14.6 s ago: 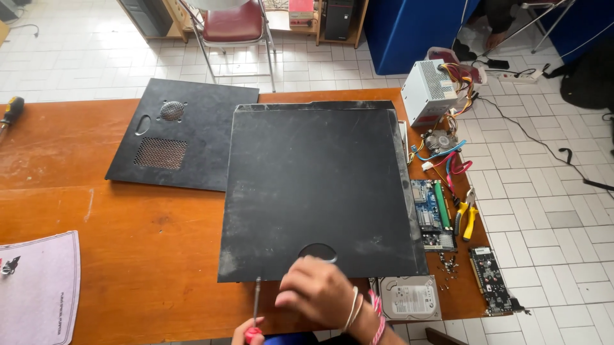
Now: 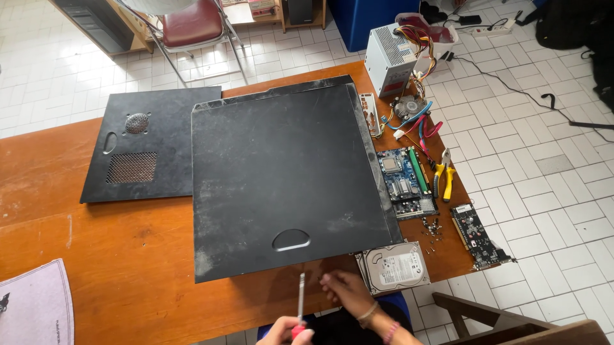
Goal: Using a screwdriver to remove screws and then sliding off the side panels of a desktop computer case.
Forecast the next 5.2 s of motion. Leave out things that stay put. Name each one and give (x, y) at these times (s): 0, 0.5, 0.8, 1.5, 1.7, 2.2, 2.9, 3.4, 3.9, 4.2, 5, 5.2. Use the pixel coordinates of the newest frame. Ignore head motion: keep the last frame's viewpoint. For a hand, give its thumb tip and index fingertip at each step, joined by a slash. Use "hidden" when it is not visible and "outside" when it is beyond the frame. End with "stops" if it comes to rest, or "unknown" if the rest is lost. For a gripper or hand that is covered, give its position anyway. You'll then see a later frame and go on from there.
red and black handled screwdriver: (299, 320) (386, 309) (384, 305) (384, 304) (381, 306) (391, 304) (384, 304) (388, 303) (397, 303) (382, 306) stops
left hand: (313, 330)/(310, 330) (402, 310)/(388, 310) (400, 306)/(385, 308) (397, 301)/(390, 304) (405, 309)/(380, 301) (401, 304)/(406, 300) (406, 309)/(382, 302) (400, 303)/(394, 301) (412, 314)/(393, 300) (407, 311)/(391, 301) (384, 295)/(394, 304) (377, 294)/(387, 292)
right hand: (326, 279)/(320, 285) (380, 265)/(369, 267) (378, 261)/(368, 266) (377, 259)/(373, 264) (373, 258)/(375, 261) (378, 259)/(368, 262) (369, 259)/(376, 262) (374, 258)/(373, 254) (380, 257)/(372, 255) (376, 258)/(377, 255) (376, 257)/(377, 254) (380, 252)/(383, 257)

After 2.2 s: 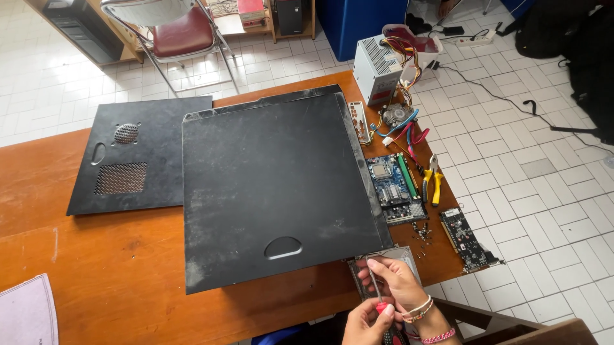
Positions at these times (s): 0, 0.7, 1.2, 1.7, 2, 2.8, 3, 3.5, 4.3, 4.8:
left hand: (392, 307)/(397, 302) (397, 311)/(373, 305) (391, 306)/(385, 304) (403, 316)/(385, 303) (398, 313)/(383, 304) (376, 298)/(386, 307) (368, 298)/(378, 295) (381, 297)/(378, 306) (381, 297)/(379, 302) (371, 292)/(382, 304)
right hand: (368, 262)/(359, 265) (360, 263)/(367, 265) (364, 262)/(364, 257) (371, 260)/(363, 258) (367, 262)/(367, 258) (367, 260)/(368, 257) (370, 255)/(373, 260) (369, 256)/(368, 258) (372, 254)/(371, 257) (369, 255)/(373, 262)

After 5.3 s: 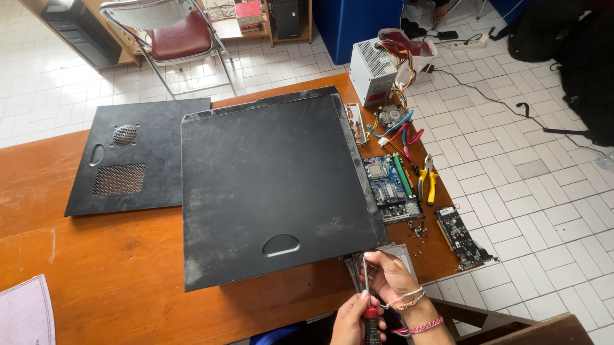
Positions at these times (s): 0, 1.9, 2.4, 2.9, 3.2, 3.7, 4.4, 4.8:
red and black handled screwdriver: (370, 309) hidden (222, 321) (235, 275) (241, 278) (244, 283) (253, 290) (250, 290)
right hand: (365, 254)/(369, 259) (330, 289)/(328, 290) (409, 240)/(409, 233) (377, 254)/(392, 222) (338, 247)/(309, 212) (305, 273)/(308, 217) (319, 236)/(309, 222) (305, 258)/(309, 222)

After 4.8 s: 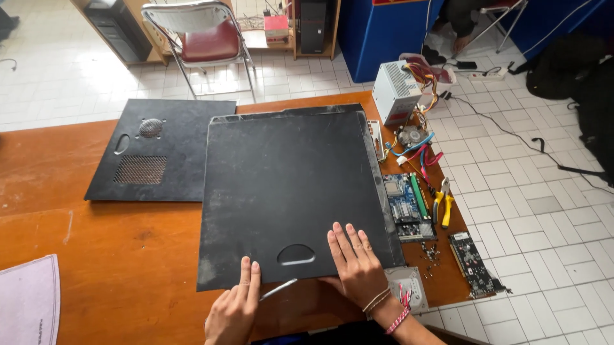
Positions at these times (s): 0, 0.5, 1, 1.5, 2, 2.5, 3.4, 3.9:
red and black handled screwdriver: (264, 296) (283, 320) (326, 310) (329, 293) (328, 306) (310, 310) (269, 319) (83, 249)
plain black case side panel: (296, 195) (297, 197) (297, 198) (292, 193) (295, 200) (292, 201) (287, 204) (108, 151)
left hand: (234, 289)/(253, 266) (301, 299)/(297, 302) (286, 285)/(314, 291) (300, 276)/(319, 288) (301, 281)/(317, 292) unknown
right hand: (322, 271)/(331, 234) (316, 187)/(319, 162) (276, 153)/(291, 124) (275, 161)/(289, 129) (281, 195)/(293, 159) (377, 288)/(370, 291) (371, 290)/(371, 268) (317, 291)/(311, 246)

